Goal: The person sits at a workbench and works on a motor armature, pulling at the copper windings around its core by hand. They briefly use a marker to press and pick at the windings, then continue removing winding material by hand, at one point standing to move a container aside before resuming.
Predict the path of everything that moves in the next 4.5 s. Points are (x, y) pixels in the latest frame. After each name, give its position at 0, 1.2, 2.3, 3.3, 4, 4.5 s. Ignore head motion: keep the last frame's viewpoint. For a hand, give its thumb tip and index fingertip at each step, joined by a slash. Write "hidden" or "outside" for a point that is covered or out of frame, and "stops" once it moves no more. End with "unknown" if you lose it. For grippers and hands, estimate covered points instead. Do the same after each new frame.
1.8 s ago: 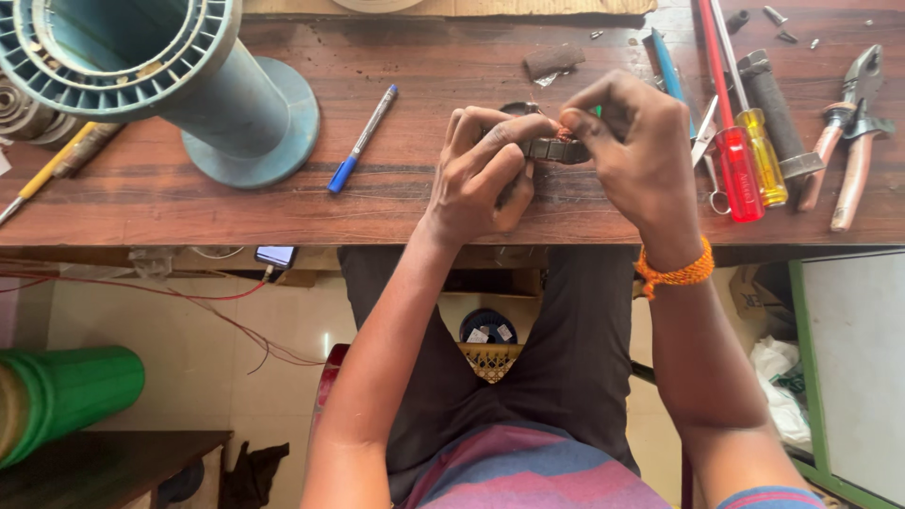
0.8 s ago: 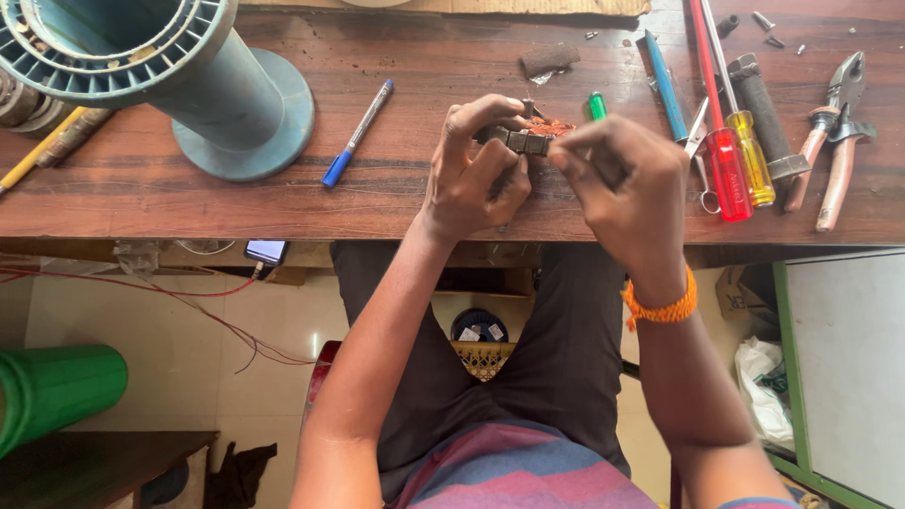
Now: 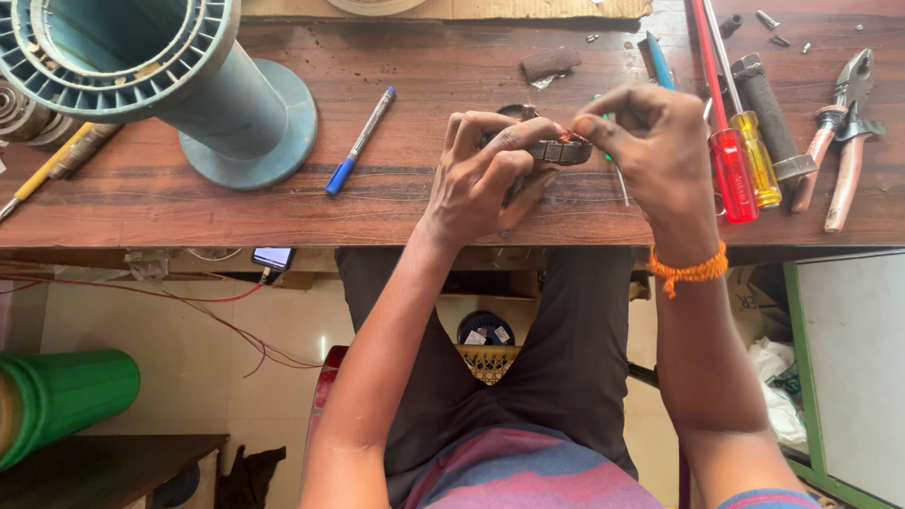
motor armature with copper windings: (549, 144) (529, 142) (550, 144) (553, 145) (550, 144) (529, 142)
left hand: (549, 171)/(523, 166) (525, 158)/(506, 169) (542, 170)/(530, 175) (553, 171)/(528, 166) (534, 167)/(523, 174) (521, 162)/(504, 167)
right hand: (576, 120)/(581, 116) (540, 116)/(543, 105) (559, 197)/(565, 195) (586, 157)/(592, 151) (569, 190)/(580, 186) (530, 119)/(539, 112)

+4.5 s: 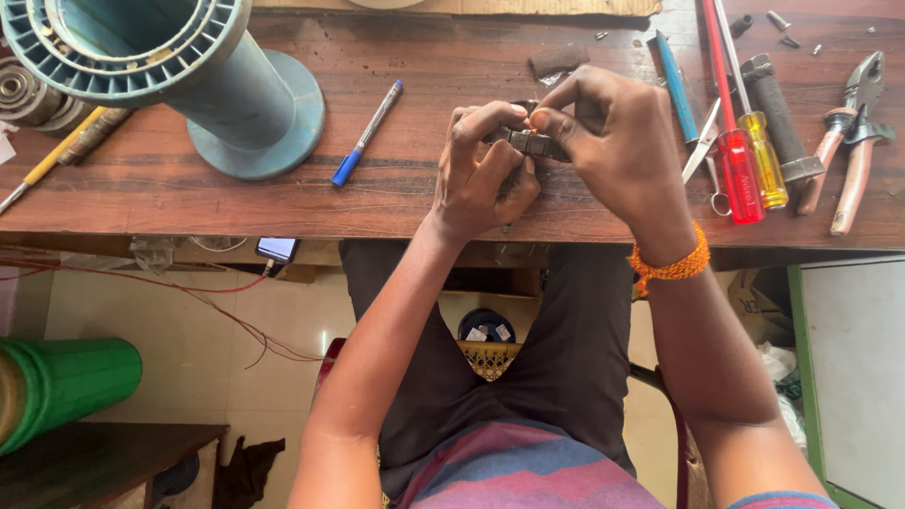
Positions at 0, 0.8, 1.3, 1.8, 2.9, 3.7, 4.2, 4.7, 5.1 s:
motor armature with copper windings: (536, 139) (559, 142) (556, 144) (536, 142) (555, 144) stops
left hand: (527, 159)/(510, 163) (557, 166)/(545, 158) (536, 168)/(523, 172) (533, 162)/(520, 160) (545, 166)/(520, 175) (528, 164)/(516, 162) (565, 164)/(551, 153) (553, 176)/(559, 175) (526, 164)/(513, 171)
right hand: (537, 115)/(546, 109) (571, 175)/(580, 175) (566, 188)/(574, 187) (545, 116)/(551, 105) (568, 185)/(577, 179) (556, 111)/(557, 103) (593, 152)/(603, 151) (559, 189)/(567, 192) (564, 189)/(572, 182)

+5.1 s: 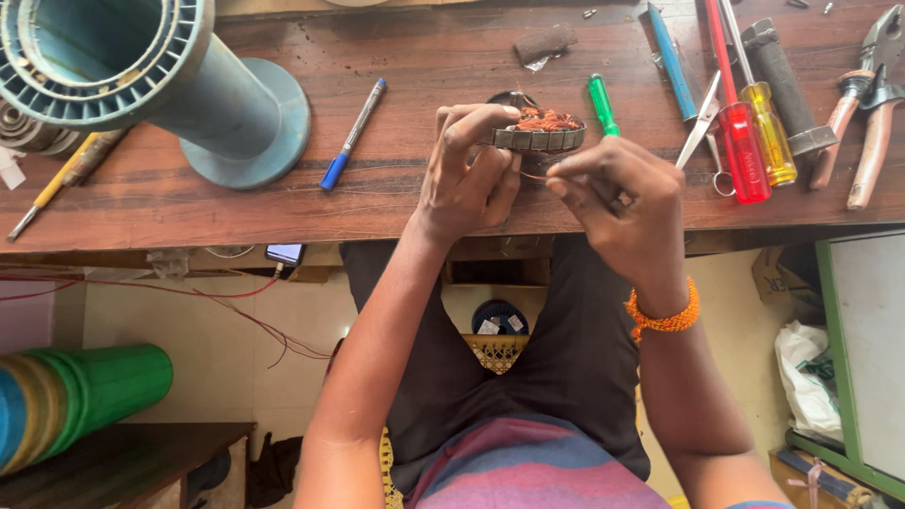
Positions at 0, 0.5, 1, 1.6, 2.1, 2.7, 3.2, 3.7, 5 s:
left hand: (516, 154)/(501, 162) (520, 153)/(504, 157) (552, 163)/(543, 150) (525, 154)/(509, 159) (523, 155)/(509, 157) (549, 167)/(553, 159) (517, 155)/(503, 160) (539, 157)/(515, 158) (526, 145)/(514, 146)
right hand: (554, 177)/(561, 170) (542, 91)/(545, 81) (572, 161)/(578, 159) (565, 164)/(574, 162) (557, 90)/(558, 85) (561, 175)/(569, 172) (561, 140)/(572, 144) (566, 99)/(572, 92) (537, 98)/(543, 92)

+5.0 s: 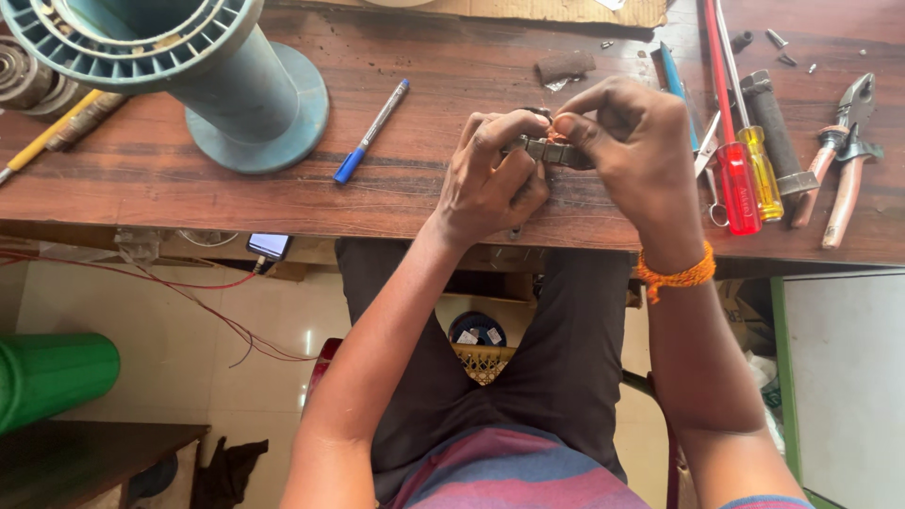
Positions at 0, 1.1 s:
left hand: (539, 162)/(530, 160) (563, 184)/(566, 175)
right hand: (558, 117)/(563, 113) (568, 196)/(577, 198)

